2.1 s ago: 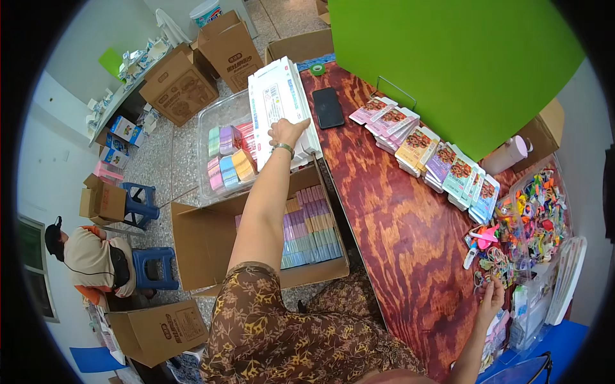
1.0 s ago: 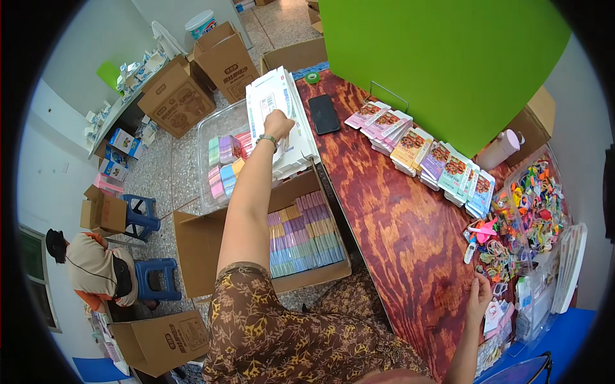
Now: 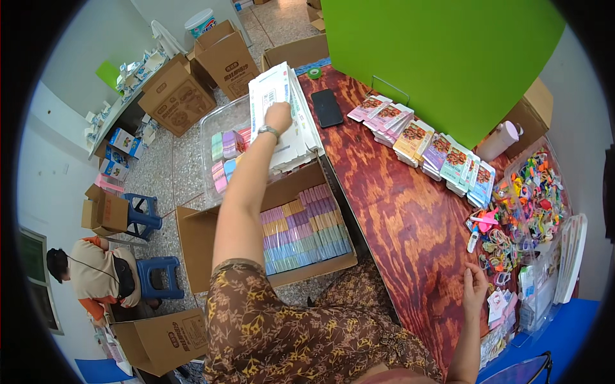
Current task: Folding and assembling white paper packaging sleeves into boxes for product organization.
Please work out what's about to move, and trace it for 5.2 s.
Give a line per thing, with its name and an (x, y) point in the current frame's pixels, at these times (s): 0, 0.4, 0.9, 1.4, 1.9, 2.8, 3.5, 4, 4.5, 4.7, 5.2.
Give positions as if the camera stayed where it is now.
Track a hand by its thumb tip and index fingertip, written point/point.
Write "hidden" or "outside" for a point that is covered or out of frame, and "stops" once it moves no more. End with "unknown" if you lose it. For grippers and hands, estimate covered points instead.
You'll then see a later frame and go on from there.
white cardboard box blank: (272, 104) (269, 112) (432, 299) (433, 298) (427, 303) (426, 305) (425, 305) (428, 306) (426, 294) (428, 288) (424, 285)
left hand: (285, 114)/(284, 114) (215, 100)/(219, 97) (418, 233)/(423, 229) (436, 255)/(446, 252) (420, 266)/(428, 268) (422, 301)/(442, 288) (414, 283)/(436, 270) (418, 289)/(441, 277) (401, 302)/(403, 295) (402, 305)/(402, 297) (405, 307)/(404, 300)
right hand: (469, 270)/(467, 264) (440, 243)/(444, 229) (475, 297)/(480, 282) (461, 303)/(468, 296) (447, 317)/(446, 300) (422, 321)/(440, 297) (435, 342)/(456, 323) (410, 336)/(426, 319) (422, 333)/(429, 316) stops

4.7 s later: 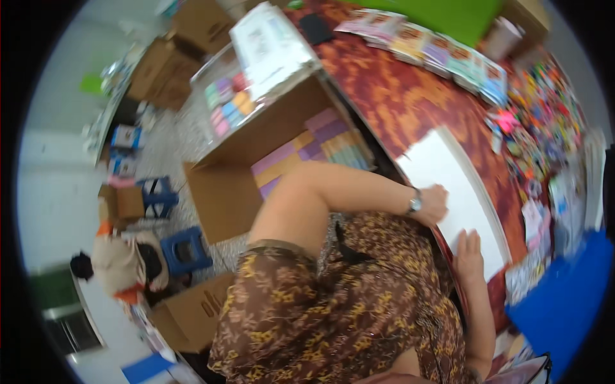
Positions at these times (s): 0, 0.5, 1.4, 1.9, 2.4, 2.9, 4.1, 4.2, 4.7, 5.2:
left hand: (434, 219)/(433, 210) (437, 221)/(435, 213) (434, 172)/(436, 148) (428, 148)/(419, 139) (420, 143)/(415, 139) (430, 217)/(436, 213) (429, 222)/(457, 220) (426, 226)/(457, 221) (451, 234)/(474, 209) (459, 213)/(472, 182)
right hand: (460, 256)/(467, 233) (456, 257)/(465, 230) (452, 249)/(458, 229) (452, 252)/(459, 233) (460, 250)/(464, 235) (461, 250)/(462, 238) (456, 239)/(456, 223) (457, 243)/(457, 226) (457, 228)/(457, 211) (463, 223)/(463, 209)

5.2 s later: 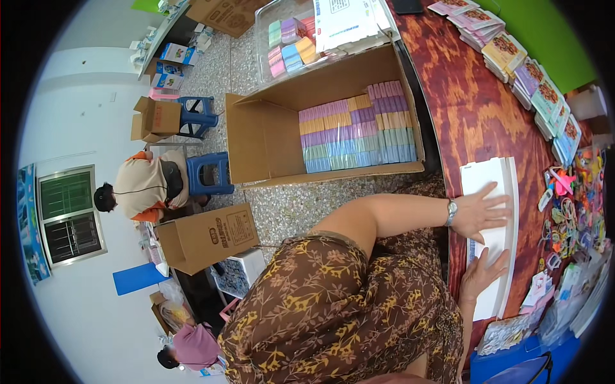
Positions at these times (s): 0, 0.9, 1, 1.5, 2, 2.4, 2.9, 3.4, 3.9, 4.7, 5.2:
white cardboard box blank: (490, 238) (491, 243) (492, 242) (486, 241) (496, 231) (499, 228) (501, 238) (495, 235) (493, 237) (488, 243) (486, 244)
left hand: (480, 246)/(505, 222) (473, 232)/(493, 209) (464, 238)/(484, 226) (458, 236)/(464, 237) (473, 208)/(481, 182) (478, 185)/(481, 156) (478, 191)/(482, 170) (478, 176)/(480, 169) (482, 180)/(488, 156) (478, 181)/(483, 178) (483, 174)/(484, 166)
right hand: (479, 257)/(485, 245) (465, 303)/(480, 293) (479, 295)/(496, 288) (507, 223)/(517, 215) (529, 222)/(532, 221) (531, 212)/(538, 200) (532, 184)/(528, 175) (519, 174)/(519, 172) (517, 178)/(518, 153) (513, 188)/(515, 182) (509, 179)/(511, 175)

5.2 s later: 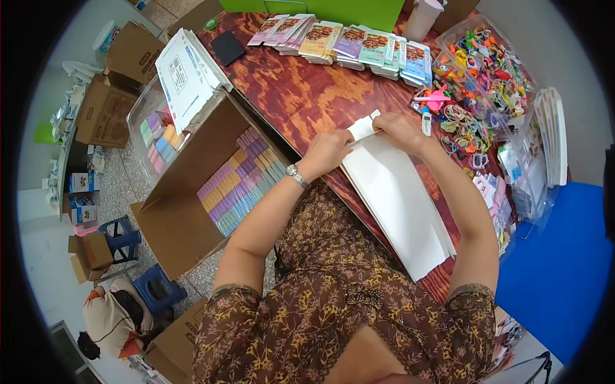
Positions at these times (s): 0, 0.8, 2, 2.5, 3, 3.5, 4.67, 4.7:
left hand: (350, 148)/(347, 141) (348, 150)/(355, 146) (354, 147)/(350, 141) (364, 148)/(356, 144) (358, 150)/(352, 148) (354, 146)/(349, 144) (348, 149)/(351, 145) (349, 149)/(351, 143)

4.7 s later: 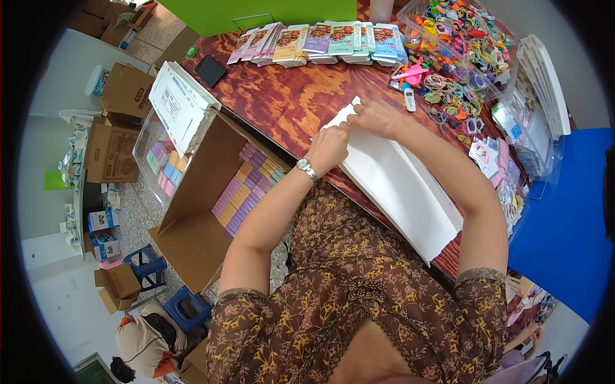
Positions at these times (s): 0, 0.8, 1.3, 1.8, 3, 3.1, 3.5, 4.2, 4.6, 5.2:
left hand: (337, 140)/(339, 134) (335, 143)/(337, 125) (336, 140)/(337, 126) (341, 141)/(341, 127) (332, 126)/(338, 122) (332, 126)/(336, 123) (334, 127)/(329, 124) (330, 130)/(327, 127) (331, 130)/(333, 125) (333, 127)/(330, 119)
right hand: (360, 124)/(353, 120) (350, 126)/(340, 121) (346, 128)/(342, 124) (350, 130)/(345, 128) (352, 119)/(345, 111) (351, 118)/(344, 113) (353, 121)/(343, 113) (368, 117)/(359, 112) (364, 118)/(363, 115) (362, 113)/(356, 106)

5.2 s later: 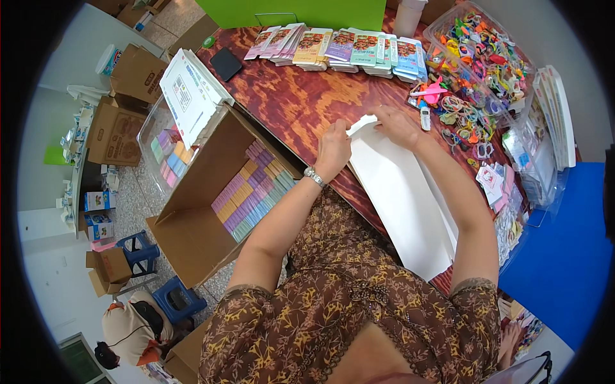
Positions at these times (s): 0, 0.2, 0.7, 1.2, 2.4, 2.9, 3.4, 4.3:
left hand: (347, 136)/(345, 128) (348, 138)/(347, 133) (353, 144)/(354, 141) (354, 141)/(349, 134) (355, 141)/(350, 140) (351, 155)/(348, 133) (349, 151)/(351, 134) (349, 150)/(345, 141)
right hand: (377, 126)/(372, 118) (378, 129)/(373, 124) (381, 136)/(375, 132) (381, 132)/(371, 126) (374, 136)/(372, 131) (370, 146)/(358, 132) (362, 145)/(360, 137) (361, 146)/(360, 143)

